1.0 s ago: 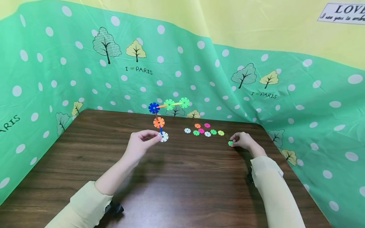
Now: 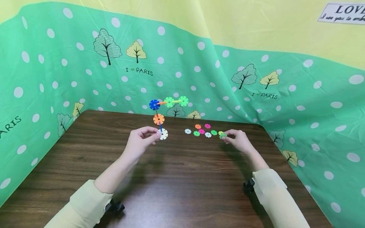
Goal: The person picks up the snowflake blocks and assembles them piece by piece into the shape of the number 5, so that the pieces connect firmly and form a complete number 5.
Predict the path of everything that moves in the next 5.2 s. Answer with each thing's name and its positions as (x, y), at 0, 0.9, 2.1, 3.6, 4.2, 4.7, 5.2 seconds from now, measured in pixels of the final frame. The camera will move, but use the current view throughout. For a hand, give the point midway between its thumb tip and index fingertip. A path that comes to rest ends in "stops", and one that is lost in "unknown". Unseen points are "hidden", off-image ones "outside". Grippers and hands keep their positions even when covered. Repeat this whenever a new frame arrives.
multicolored snowflake block assembly: (159, 119) (163, 117) (170, 120) (171, 124) (162, 122) (157, 124) (157, 125)
green snowflake block: (224, 135) (200, 131) (180, 137) (180, 139) (171, 138) (166, 139) (166, 139)
left hand: (165, 134) (169, 131) (174, 136) (175, 139) (166, 137) (161, 138) (161, 139)
right hand: (228, 138) (205, 134) (187, 137) (189, 141) (212, 136) (228, 133) (234, 136)

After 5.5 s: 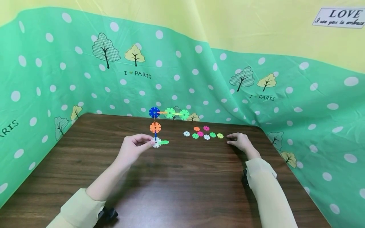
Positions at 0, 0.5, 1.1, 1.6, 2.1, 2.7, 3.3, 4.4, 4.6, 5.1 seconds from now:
multicolored snowflake block assembly: (155, 127) (157, 128) (156, 125) (159, 123) (161, 121) (165, 118) (167, 120) (166, 121) (167, 121) (166, 117)
green snowflake block: (164, 142) (165, 142) (166, 140) (168, 138) (170, 136) (174, 134) (176, 135) (174, 136) (175, 136) (175, 132)
brown snowflake block: (227, 137) (228, 139) (226, 139) (223, 131) (217, 128) (201, 131) (187, 135) (182, 137) (182, 137) (181, 133)
left hand: (159, 142) (160, 142) (160, 140) (162, 136) (164, 135) (169, 132) (171, 134) stops
right hand: (233, 140) (234, 141) (233, 139) (229, 131) (225, 127) (209, 132) (194, 135) (189, 136) (189, 136) (189, 131)

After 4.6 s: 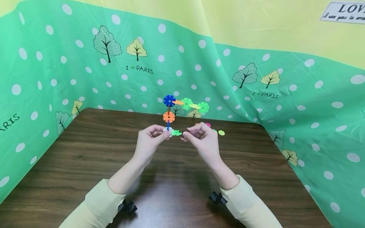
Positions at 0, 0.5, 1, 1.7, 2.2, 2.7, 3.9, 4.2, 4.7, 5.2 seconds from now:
multicolored snowflake block assembly: (169, 117) (168, 114) (166, 116) (158, 116) (156, 117) (155, 116) (158, 117) (158, 117) (156, 114) (156, 113)
green snowflake block: (177, 133) (177, 129) (176, 130) (169, 130) (165, 131) (165, 131) (167, 131) (168, 131) (166, 129) (168, 128)
brown snowflake block: (184, 134) (184, 130) (183, 128) (176, 129) (173, 130) (172, 130) (175, 130) (175, 130) (174, 127) (174, 126)
white snowflake block: (208, 134) (208, 134) (208, 134) (208, 134) (208, 134) (208, 134) (208, 135) (208, 135) (210, 132) (206, 125)
left hand: (174, 132) (175, 129) (173, 130) (165, 131) (162, 131) (161, 132) (164, 131) (164, 131) stops
right hand: (191, 133) (191, 129) (194, 129) (209, 129) (213, 132) (215, 134) (215, 136) (215, 135) (217, 132) (215, 126)

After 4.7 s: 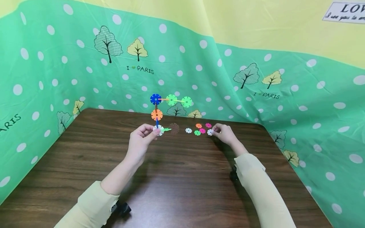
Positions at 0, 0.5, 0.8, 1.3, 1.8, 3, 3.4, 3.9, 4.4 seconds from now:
multicolored snowflake block assembly: (157, 115) (156, 114) (157, 113) (162, 114) (163, 115) (164, 119) stops
green snowflake block: (167, 129) (168, 128) (169, 127) (174, 128) (175, 129) (174, 132) (175, 132) stops
brown snowflake block: (175, 128) (175, 126) (176, 126) (181, 127) (182, 127) (181, 131) (183, 130) (184, 131) (184, 133)
white snowflake block: (210, 132) (207, 126) (203, 128) (193, 131) (193, 130) (191, 133) (190, 133) (191, 134) (190, 138)
left hand: (164, 130) (164, 129) (165, 128) (170, 130) (171, 130) (171, 131) (172, 132) stops
right hand: (218, 132) (216, 126) (210, 129) (201, 134) (200, 130) (197, 134) (197, 135) (197, 136) (197, 138)

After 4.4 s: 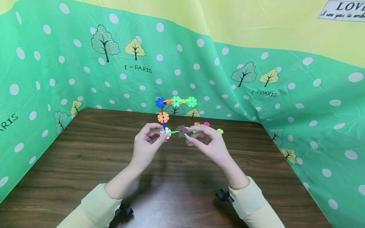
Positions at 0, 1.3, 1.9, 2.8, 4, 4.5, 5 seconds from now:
multicolored snowflake block assembly: (163, 118) (174, 126) (179, 131) (167, 127) (156, 147) (153, 145) (150, 145)
green snowflake block: (175, 132) (178, 143) (176, 146) (178, 140) (172, 144) (167, 140) (163, 140)
brown snowflake block: (182, 131) (186, 143) (183, 147) (185, 141) (173, 138) (167, 134) (167, 134)
white snowflake block: (187, 136) (190, 150) (135, 221) stops
left hand: (170, 132) (176, 138) (176, 139) (168, 139) (177, 137) (172, 134) (168, 134)
right hand: (194, 137) (193, 150) (190, 144) (191, 140) (187, 146) (157, 200) (135, 225)

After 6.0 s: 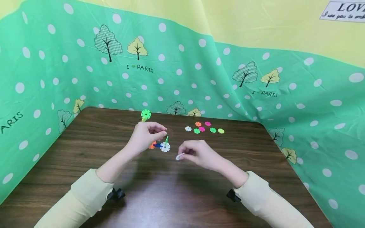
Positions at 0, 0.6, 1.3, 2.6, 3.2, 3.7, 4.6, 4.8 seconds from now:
multicolored snowflake block assembly: (153, 145) (159, 151) (161, 152) (163, 155) (163, 155) (171, 159) (168, 160) (165, 159)
green snowflake block: (167, 140) (173, 146) (175, 147) (177, 150) (177, 149) (183, 150) (180, 152) (176, 151)
brown snowflake block: (168, 134) (175, 139) (178, 140) (181, 142) (180, 141) (183, 141) (182, 143) (179, 143)
white snowflake block: (180, 156) (188, 136) (184, 139) (186, 139) (187, 138) (187, 136) (186, 137) (184, 137)
left hand: (171, 133) (179, 139) (183, 140) (186, 141) (185, 141) (186, 139) (189, 140) (186, 139)
right hand: (184, 159) (195, 139) (191, 139) (195, 140) (195, 139) (196, 137) (194, 137) (197, 135)

